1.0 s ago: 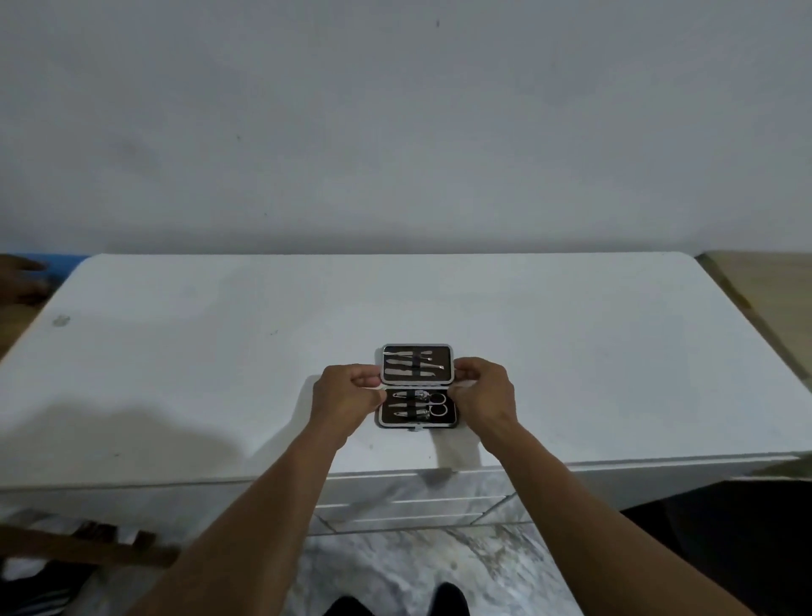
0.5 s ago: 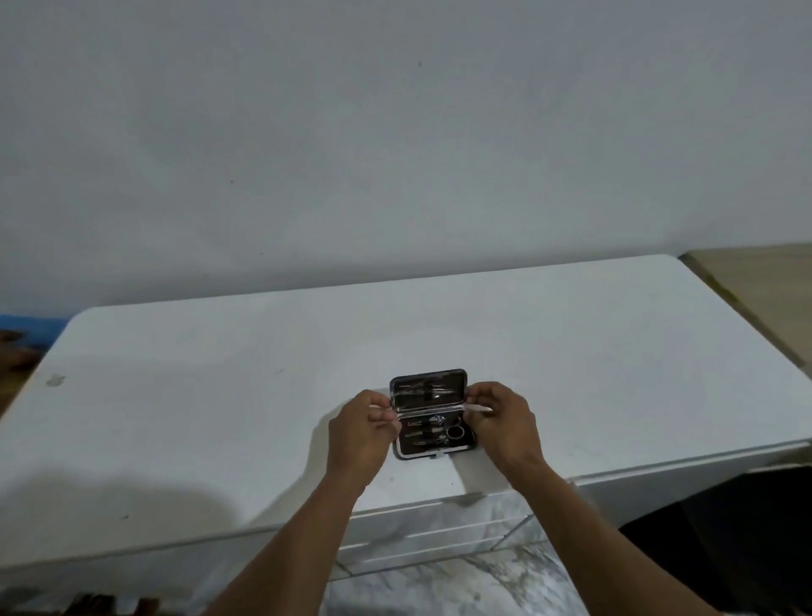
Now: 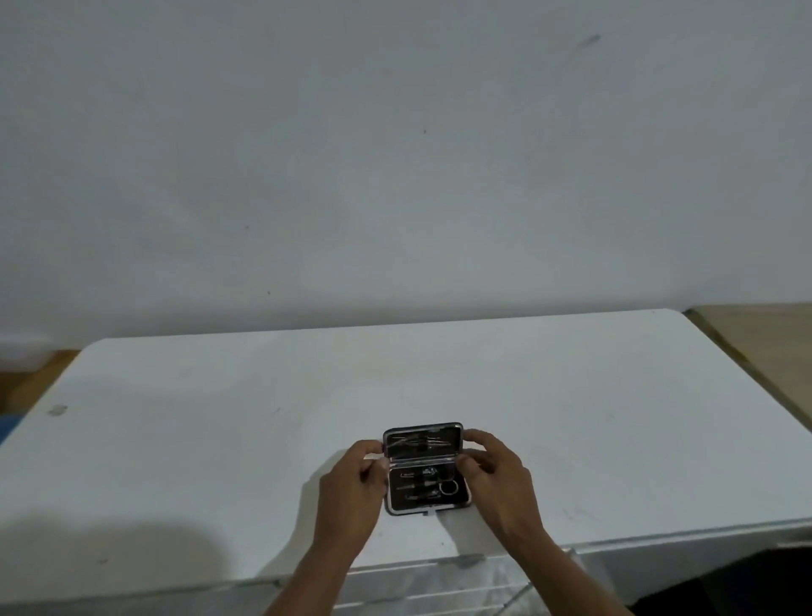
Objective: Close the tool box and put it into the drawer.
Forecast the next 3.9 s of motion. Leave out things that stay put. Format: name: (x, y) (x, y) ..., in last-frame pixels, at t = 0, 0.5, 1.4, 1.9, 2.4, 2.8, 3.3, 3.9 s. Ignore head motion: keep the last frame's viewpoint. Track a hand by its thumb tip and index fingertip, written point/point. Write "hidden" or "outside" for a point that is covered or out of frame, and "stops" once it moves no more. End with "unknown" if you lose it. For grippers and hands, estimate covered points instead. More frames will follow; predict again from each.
white drawer: (425, 580) (425, 580) (425, 580) (425, 580) (425, 580) (425, 580) (423, 596) outside
left hand: (381, 463)/(390, 451) (391, 484)/(386, 465) (397, 492)/(386, 461) (395, 493)/(392, 489) (385, 561)/(390, 524) outside/(386, 587) outside/(376, 558) outside
right hand: (460, 457)/(457, 434) (458, 486)/(461, 461) (458, 490)/(457, 470) (456, 491)/(461, 461) (472, 537)/(481, 499) outside/(485, 564) outside/(464, 551) outside

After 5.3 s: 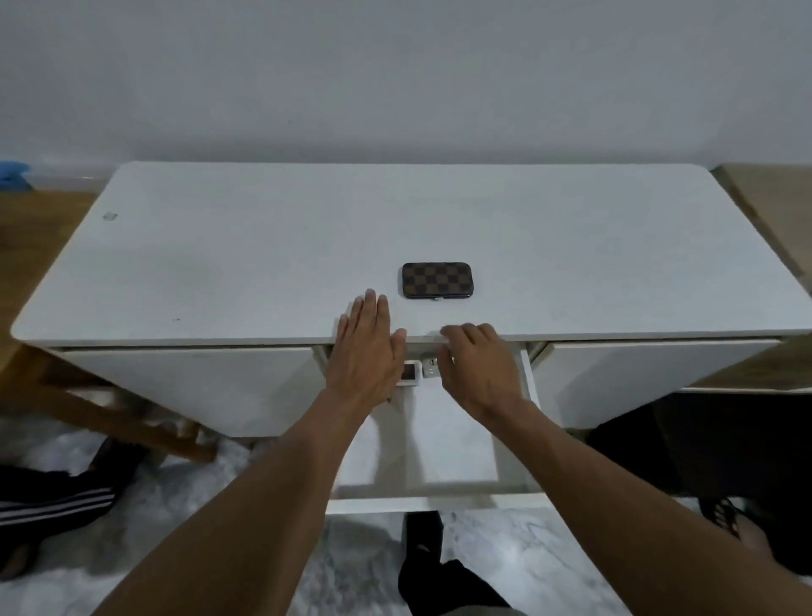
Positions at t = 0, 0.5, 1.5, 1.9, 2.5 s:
brown checkered manicure tool case: (436, 279) (432, 281) (438, 376) (433, 404) (421, 403)
left hand: (397, 326)/(380, 294) (397, 301)/(380, 278) (395, 340)/(379, 302) (396, 348)/(378, 307) (398, 353)/(375, 307)
right hand: (443, 349)/(446, 339) (435, 301)/(440, 271) (434, 403)/(446, 363) (431, 427)/(439, 386) (426, 424)/(426, 384)

